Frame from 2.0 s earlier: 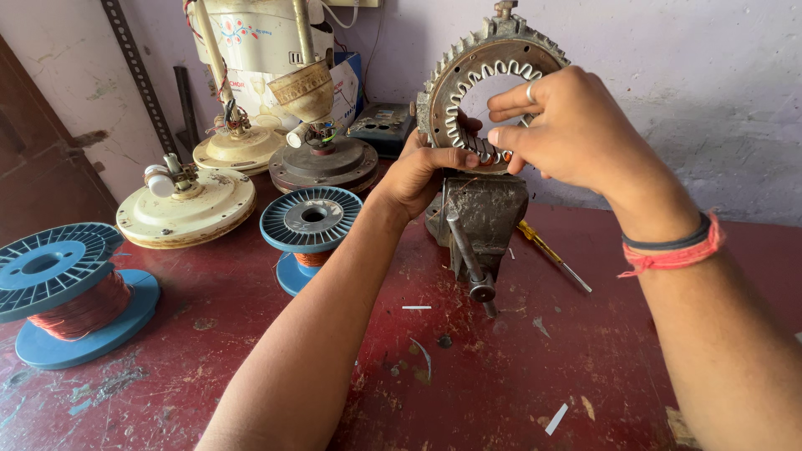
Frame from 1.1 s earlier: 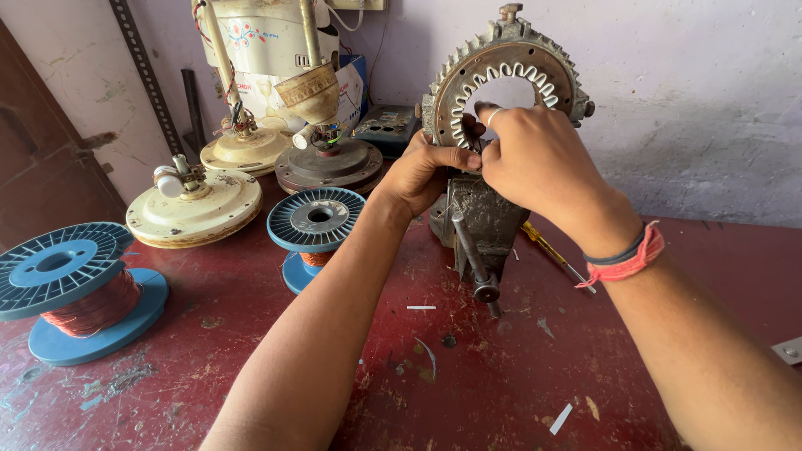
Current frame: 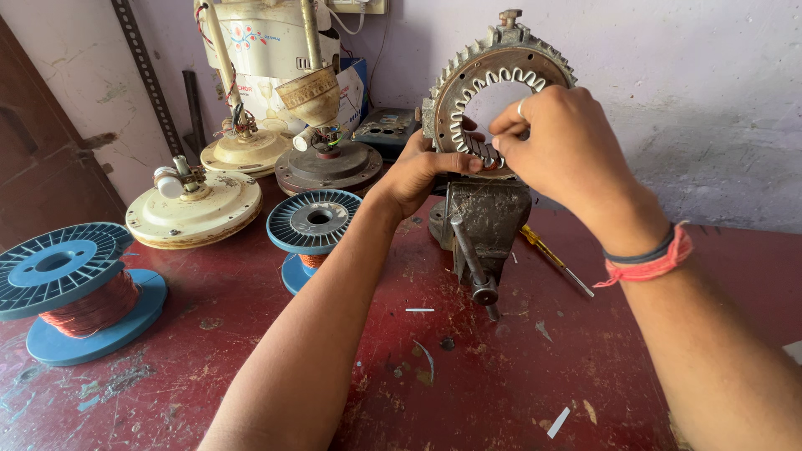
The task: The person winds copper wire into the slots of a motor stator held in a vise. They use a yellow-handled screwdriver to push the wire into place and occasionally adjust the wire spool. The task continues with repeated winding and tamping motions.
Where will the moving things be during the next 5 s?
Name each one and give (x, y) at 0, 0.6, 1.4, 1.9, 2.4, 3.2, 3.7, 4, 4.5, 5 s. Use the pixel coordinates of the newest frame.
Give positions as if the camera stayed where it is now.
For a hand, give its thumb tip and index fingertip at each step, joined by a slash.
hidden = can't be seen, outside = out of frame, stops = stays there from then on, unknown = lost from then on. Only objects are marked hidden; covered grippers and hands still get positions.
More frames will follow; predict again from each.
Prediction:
thin copper wire strand: (489, 160) (484, 161) (485, 164) (472, 177) (467, 179) (482, 173) (480, 174) hidden hidden hidden
left hand: (470, 166)/(475, 138) (474, 166)/(479, 138) (473, 164)/(479, 154) (474, 164)/(483, 156) (473, 167)/(481, 157) (474, 165)/(477, 150) (469, 167)/(479, 159) (463, 160)/(472, 137) (469, 162)/(455, 137) (492, 160)/(471, 141)
right hand: (497, 137)/(491, 126) (491, 133)/(485, 127) (499, 158)/(505, 155) (513, 182)/(497, 157) (490, 167)/(479, 148) (497, 216)/(498, 206) (473, 232)/(470, 230) (546, 282)/(546, 255) (588, 294)/(585, 283) (586, 287)/(579, 278)

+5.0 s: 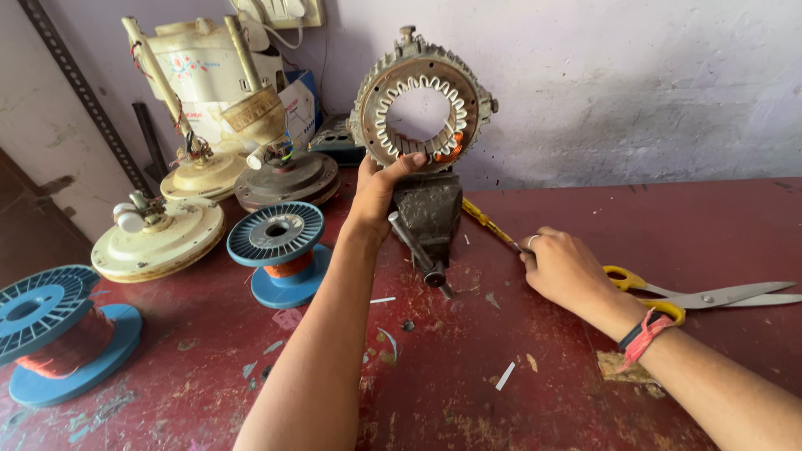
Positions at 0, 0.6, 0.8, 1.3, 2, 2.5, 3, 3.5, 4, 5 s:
yellow-handled screwdriver: (494, 229) (544, 182) (579, 88) (454, 64) (437, 70) (456, 88) (499, 148) (517, 156) (499, 89) (449, 82)
left hand: (419, 158)/(406, 142) (413, 167)/(405, 136) (404, 157)/(408, 136) (399, 154)/(408, 138) (404, 157)/(408, 139) (411, 157)/(407, 141) (412, 168)/(403, 142) (412, 166)/(404, 139) (416, 163)/(408, 135) (410, 160)/(409, 140)
right hand: (526, 256)/(522, 249) (541, 242)/(542, 237) (510, 157)/(506, 159) (422, 124)/(429, 131) (414, 136)/(423, 138) (422, 144)/(424, 148) (438, 166)/(432, 160) (444, 161)/(441, 154) (434, 141)/(433, 139) (415, 137)/(426, 137)

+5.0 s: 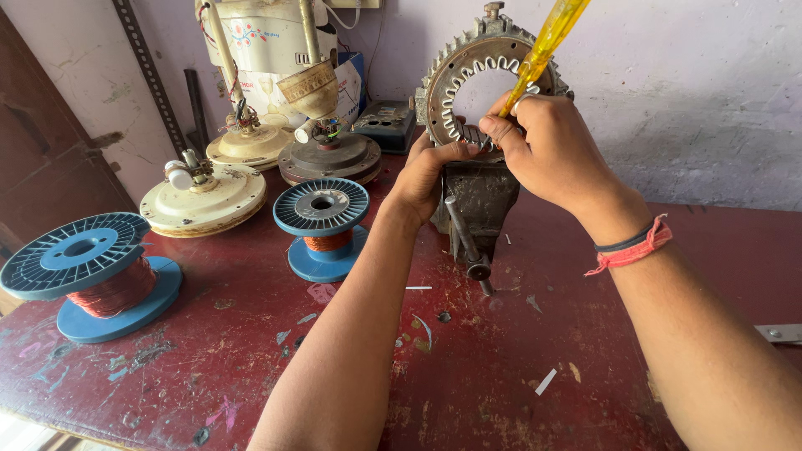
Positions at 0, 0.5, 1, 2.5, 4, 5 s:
yellow-handled screwdriver: (531, 68) (512, 70) (520, 66) (547, 58) (496, 51) (496, 59)
right hand: (485, 123)/(494, 124) (478, 125)/(489, 134) (479, 121)/(495, 133) (488, 108)/(496, 115) (473, 110)/(488, 116) (472, 114)/(481, 117)

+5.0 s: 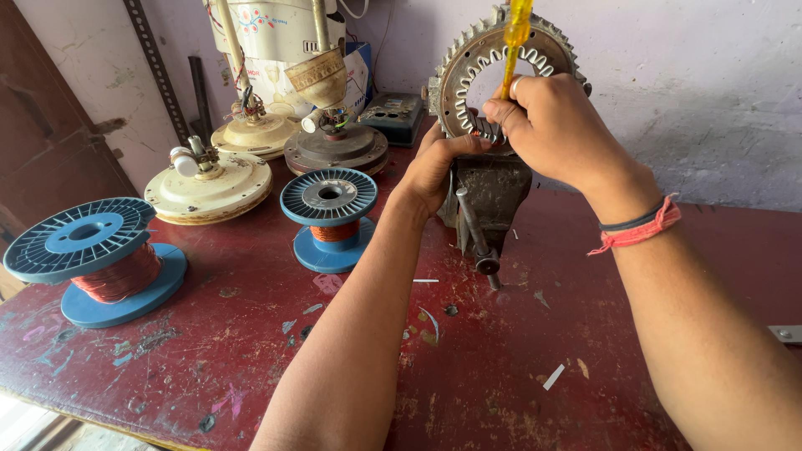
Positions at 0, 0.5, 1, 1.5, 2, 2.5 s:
yellow-handled screwdriver: (513, 50) (553, 41) (534, 53) stops
right hand: (485, 105)/(494, 110) (504, 92)/(508, 103) (495, 111)/(502, 117) stops

